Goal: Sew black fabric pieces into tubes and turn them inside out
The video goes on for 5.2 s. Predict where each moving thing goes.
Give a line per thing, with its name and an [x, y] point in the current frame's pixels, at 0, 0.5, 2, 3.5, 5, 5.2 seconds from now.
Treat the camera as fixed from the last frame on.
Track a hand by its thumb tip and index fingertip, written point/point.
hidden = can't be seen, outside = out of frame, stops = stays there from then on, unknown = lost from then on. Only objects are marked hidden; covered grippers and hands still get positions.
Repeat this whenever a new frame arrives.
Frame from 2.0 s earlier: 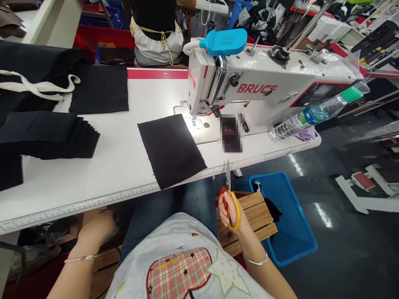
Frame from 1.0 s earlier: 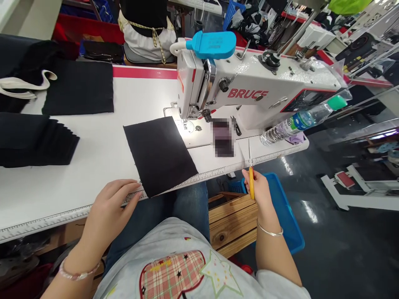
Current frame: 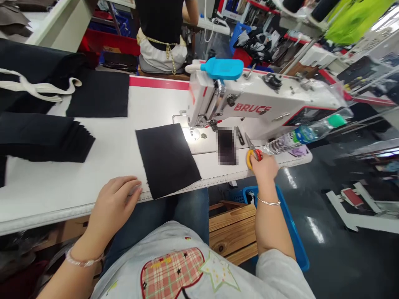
scissors with red and yellow handles: [253, 150] hidden [253, 153] [253, 153] [214, 200] [186, 204]
black fabric piece: [168, 159] [168, 159] [167, 159] [171, 167] [151, 165] [150, 164]
left hand: [141, 189]/[144, 182] [141, 191]/[143, 186] [146, 197]/[153, 191] [167, 153]/[169, 149] [163, 168]/[168, 169] [163, 170]/[168, 169]

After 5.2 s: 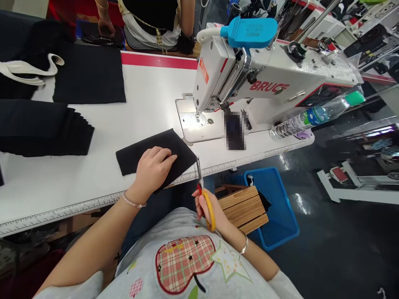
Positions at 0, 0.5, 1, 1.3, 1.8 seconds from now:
scissors with red and yellow handles: [203, 191] [189, 190] [187, 188] stops
right hand: [199, 193]/[193, 198] [187, 190]/[184, 200] [185, 188]/[184, 199] stops

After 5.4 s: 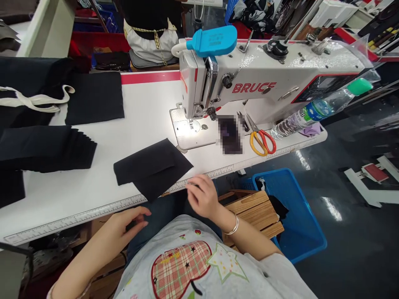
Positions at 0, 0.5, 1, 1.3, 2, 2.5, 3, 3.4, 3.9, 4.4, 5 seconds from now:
black fabric piece: [154, 168] [153, 169] [152, 168] [156, 167] [163, 169] [164, 166] [165, 170] [172, 167] [186, 164] [183, 161] [186, 158]
left hand: [145, 217]/[149, 211] [124, 184]/[129, 172] [116, 178]/[126, 170] [126, 186]/[133, 180] [179, 185]/[182, 184] [171, 174]/[173, 172] [164, 164]/[165, 158] [170, 151]/[172, 143] [184, 149]/[186, 140] [182, 145]/[178, 142] [184, 137]/[177, 146]
right hand: [190, 190]/[182, 189] [177, 192]/[171, 187] [178, 192]/[172, 186] [180, 188]/[176, 179] [186, 185]/[179, 180] [188, 179]/[181, 178] [181, 185]/[175, 182] [190, 178]/[182, 175] [205, 176]/[196, 171] [197, 179]/[188, 175] [198, 180]/[191, 174]

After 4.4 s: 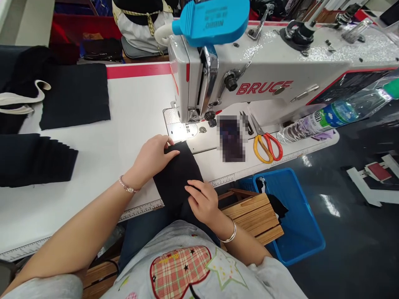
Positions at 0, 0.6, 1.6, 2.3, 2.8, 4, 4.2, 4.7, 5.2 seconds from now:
left hand: [178, 152]/[173, 148] [179, 145]/[170, 155] [178, 146]/[171, 151] [177, 143]/[172, 149] [176, 142]/[171, 147] [179, 143]/[171, 146] [178, 143]/[176, 143] [184, 153]/[184, 152] [184, 160]/[190, 150]

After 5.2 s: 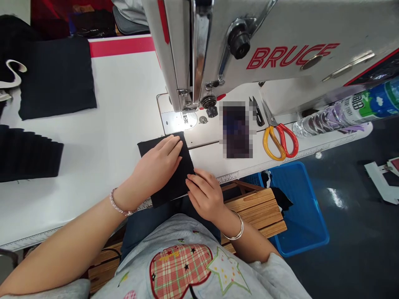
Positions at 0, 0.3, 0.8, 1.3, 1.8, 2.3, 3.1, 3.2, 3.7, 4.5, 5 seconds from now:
black fabric piece: [167, 169] [166, 169] [170, 166] [172, 163] [172, 162] [172, 161] [172, 153] stops
left hand: [179, 156]/[186, 144] [182, 158]/[184, 146] [183, 154]/[189, 141] [187, 150]/[192, 138] [188, 149]/[191, 132] [188, 146]/[191, 135] [186, 138]/[190, 131] stops
right hand: [191, 188]/[183, 183] [186, 189]/[179, 184] [193, 184]/[186, 179] [194, 182]/[186, 175] [194, 181]/[187, 175] [194, 181]/[187, 173] [194, 171]/[186, 164] stops

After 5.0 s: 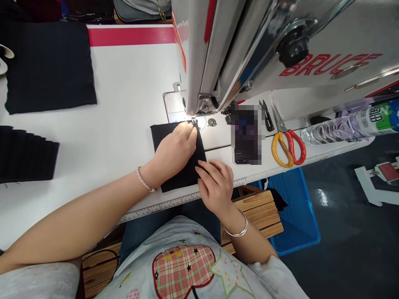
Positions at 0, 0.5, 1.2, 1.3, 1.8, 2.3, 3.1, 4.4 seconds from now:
left hand: [193, 139]/[197, 134] [195, 139]/[196, 136] [201, 160]/[208, 156] [201, 162]/[207, 159] [197, 163]/[205, 157] [191, 162]/[205, 154] [192, 163]/[204, 155] [195, 178]/[200, 167]

